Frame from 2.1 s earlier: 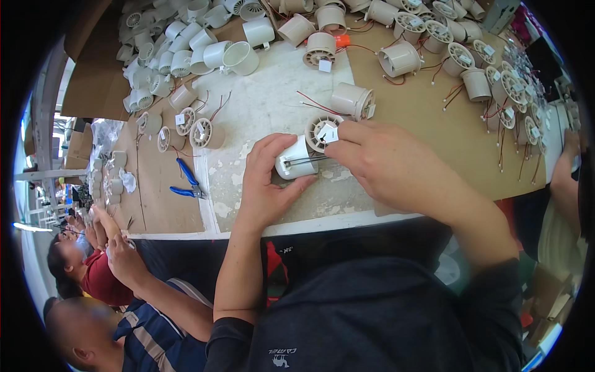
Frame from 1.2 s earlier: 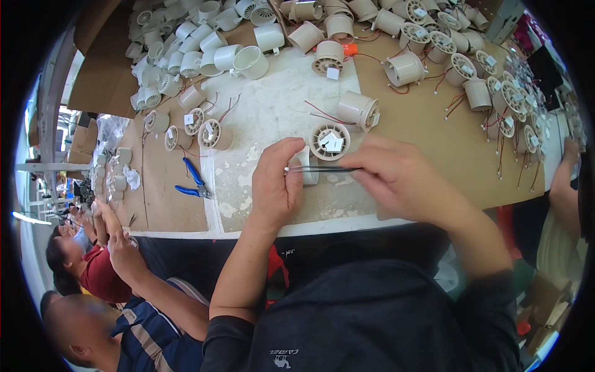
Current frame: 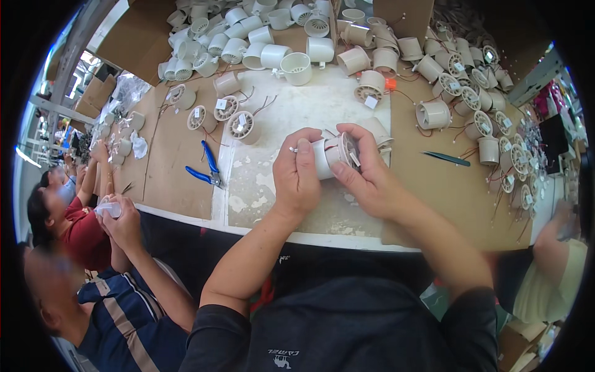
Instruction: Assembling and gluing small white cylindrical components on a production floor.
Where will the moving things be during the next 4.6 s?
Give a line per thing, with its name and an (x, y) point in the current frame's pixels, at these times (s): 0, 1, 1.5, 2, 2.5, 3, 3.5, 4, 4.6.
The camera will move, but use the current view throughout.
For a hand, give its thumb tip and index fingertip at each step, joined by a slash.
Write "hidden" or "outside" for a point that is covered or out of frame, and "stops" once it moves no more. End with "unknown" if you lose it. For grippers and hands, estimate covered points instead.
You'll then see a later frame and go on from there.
white cylindrical fan housing: (321, 159) (271, 178) (278, 185) (287, 173) (291, 174) (286, 174) (282, 174) (289, 177) (316, 215)
beige wired fan insert with grille: (342, 154) (291, 173) (291, 177) (302, 165) (308, 165) (307, 166) (306, 166) (314, 169) (335, 221)
left hand: (303, 143)/(315, 133) (285, 183)/(267, 159) (292, 190)/(270, 168) (301, 178)/(277, 158) (305, 178)/(282, 158) (301, 179)/(279, 158) (296, 179)/(275, 155) (300, 179)/(280, 157) (327, 232)/(318, 200)
right hand: (332, 168)/(339, 130) (325, 150)/(315, 142) (319, 139)/(311, 135) (314, 198)/(306, 142) (315, 187)/(307, 142) (309, 189)/(302, 148) unknown

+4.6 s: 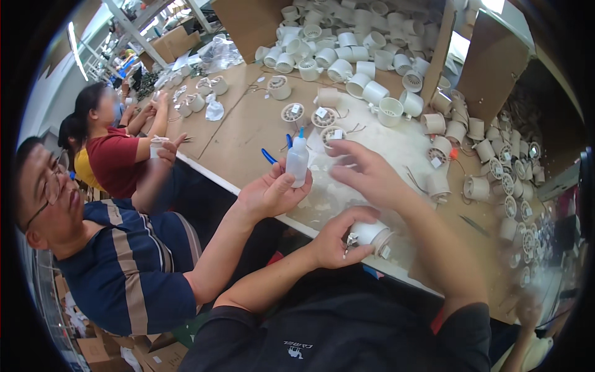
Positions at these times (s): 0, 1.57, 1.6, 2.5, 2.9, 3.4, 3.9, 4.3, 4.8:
white cylindrical fan housing: (366, 233) (361, 191) (361, 191) (363, 194) (361, 192) (359, 189) (369, 200) (372, 203) (373, 204)
beige wired fan insert with grille: (383, 243) (380, 196) (379, 196) (381, 200) (380, 197) (379, 193) (372, 178) (376, 180) (376, 180)
glue bottle with blue needle tip: (297, 162) (434, 186) (434, 186) (434, 190) (435, 191) (442, 186) (438, 189) stops
left hand: (369, 250)/(373, 221) (367, 210)/(361, 182) (367, 211)/(361, 183) (367, 216)/(364, 189) unknown
right hand: (336, 170)/(330, 148) (426, 197)/(444, 162) (425, 198)/(443, 163) (424, 199)/(440, 166) (424, 199)/(440, 168) (434, 195)/(451, 164) (429, 202)/(449, 168) (427, 202)/(446, 170) (427, 203)/(448, 176)

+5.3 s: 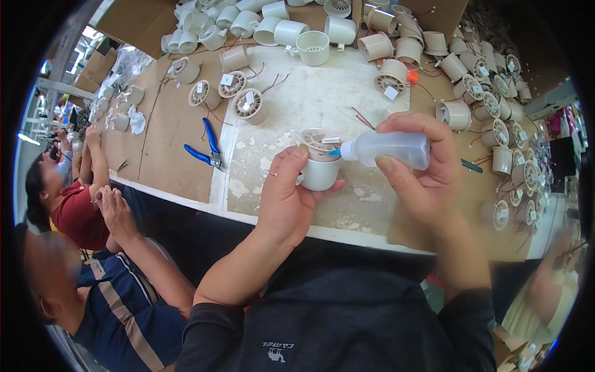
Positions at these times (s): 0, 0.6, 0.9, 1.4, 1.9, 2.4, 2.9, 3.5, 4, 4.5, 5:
white cylindrical fan housing: (320, 173) (284, 164) (271, 169) (289, 173) (295, 173) (301, 177) (308, 181) (321, 170) (285, 144) (172, 92) (166, 91)
beige wired fan insert with grille: (322, 143) (288, 138) (277, 145) (309, 161) (316, 172) (320, 175) (325, 187) (339, 170) (297, 139) (168, 88) (159, 87)
glue bottle with blue needle tip: (388, 151) (350, 166) (325, 94) (316, 91) stops
left hand: (293, 147)/(314, 142) (266, 143)/(265, 140) (254, 151)/(256, 144) (282, 162)/(285, 149) (273, 161)/(291, 147) (268, 171)/(305, 153) (254, 146)/(310, 150) (280, 144)/(319, 130) (299, 167)/(265, 121) (181, 99)/(167, 105) (137, 51)/(120, 53)
right hand: (377, 162)/(392, 122) (354, 182)/(344, 149) (315, 109)/(323, 79) (326, 181)/(324, 126) (321, 192)/(317, 146) (314, 206)/(313, 151) (325, 180)/(302, 155) (340, 164)/(320, 151) (338, 167)/(325, 143) (329, 165)/(323, 154) (322, 169)/(319, 156)

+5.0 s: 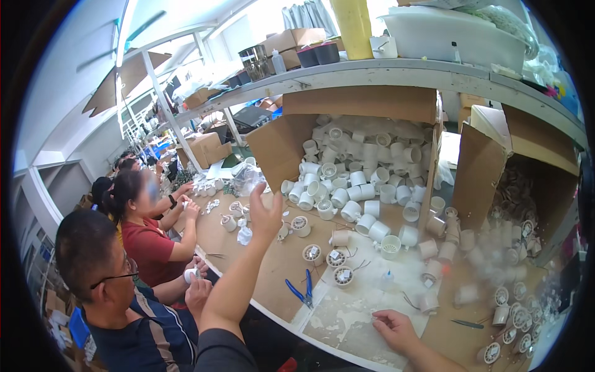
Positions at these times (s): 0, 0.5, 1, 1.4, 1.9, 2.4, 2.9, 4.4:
empty translucent squeeze bottle: (278, 63) (278, 63) (278, 63) (276, 66) (272, 65) (270, 56) (344, 137) (390, 320)
small white nozzle cap: (275, 53) (275, 53) (275, 53) (273, 55) (272, 58) (270, 47) hidden (410, 318)
left hand: (279, 195)/(263, 184) (275, 128)/(283, 138) (260, 71)/(257, 77) (275, 61)/(271, 66) (281, 66)/(278, 72) (279, 54)/(271, 64) (337, 109)/(344, 94) (393, 333)/(387, 308)
right hand: (374, 325)/(374, 316) (373, 320)/(374, 312) (365, 335)/(366, 328) (364, 340)/(364, 336) (363, 344)/(363, 341) (364, 345)/(364, 340) (362, 341)/(365, 334) (407, 319)/(404, 314)

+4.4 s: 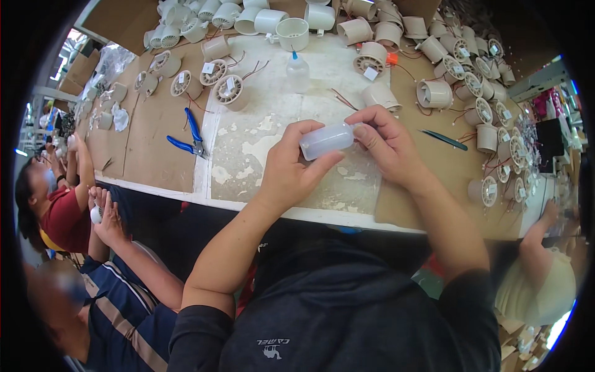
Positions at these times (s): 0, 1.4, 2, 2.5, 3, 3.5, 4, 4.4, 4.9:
empty translucent squeeze bottle: (327, 140) (293, 140) (274, 134) (268, 145) (279, 130) (294, 121) stops
small yellow needle tip: hidden hidden (314, 141) hidden hidden hidden hidden hidden (376, 130)
left hand: (339, 161)/(316, 122) (297, 144)/(288, 118) (290, 138)/(273, 118) (278, 149)/(261, 137) (292, 138)/(281, 107) (306, 134)/(280, 101) (299, 147)/(272, 122) (352, 145)/(352, 121) (353, 146)/(356, 127)
right hand: (353, 133)/(347, 126) (353, 141)/(349, 123) (344, 148)/(341, 129) (317, 179)/(302, 167) (336, 182)/(335, 174) (383, 136)/(378, 123) (383, 141)/(381, 132) (380, 147)/(379, 140) (378, 134)/(375, 125)

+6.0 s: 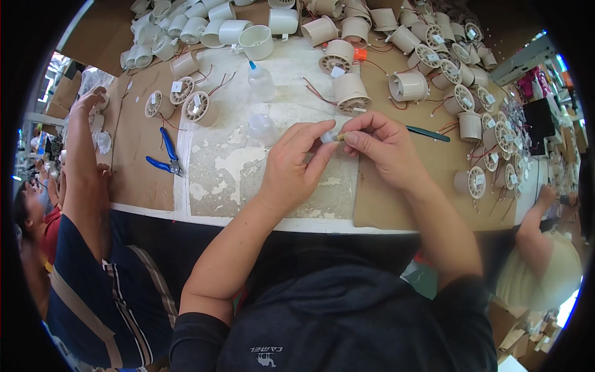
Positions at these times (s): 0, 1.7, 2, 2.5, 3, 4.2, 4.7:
empty translucent squeeze bottle: (262, 128) (262, 128) (262, 128) (262, 128) (262, 128) (262, 128) (286, 140)
small white nozzle cap: (328, 137) (331, 140) (333, 141) (333, 144) (335, 147) hidden (381, 153)
left hand: (332, 149)/(332, 123) (324, 135)/(335, 138) (323, 135)/(335, 140) (325, 137)/(338, 142) (326, 141)/(337, 141) (259, 141)/(235, 112) (297, 148)/(284, 123)
right hand: (348, 136)/(343, 129) (347, 145)/(344, 136) (347, 147)/(343, 135) (346, 150)/(342, 140) (344, 151)/(343, 143) (378, 161)/(385, 153) (370, 159)/(380, 147)

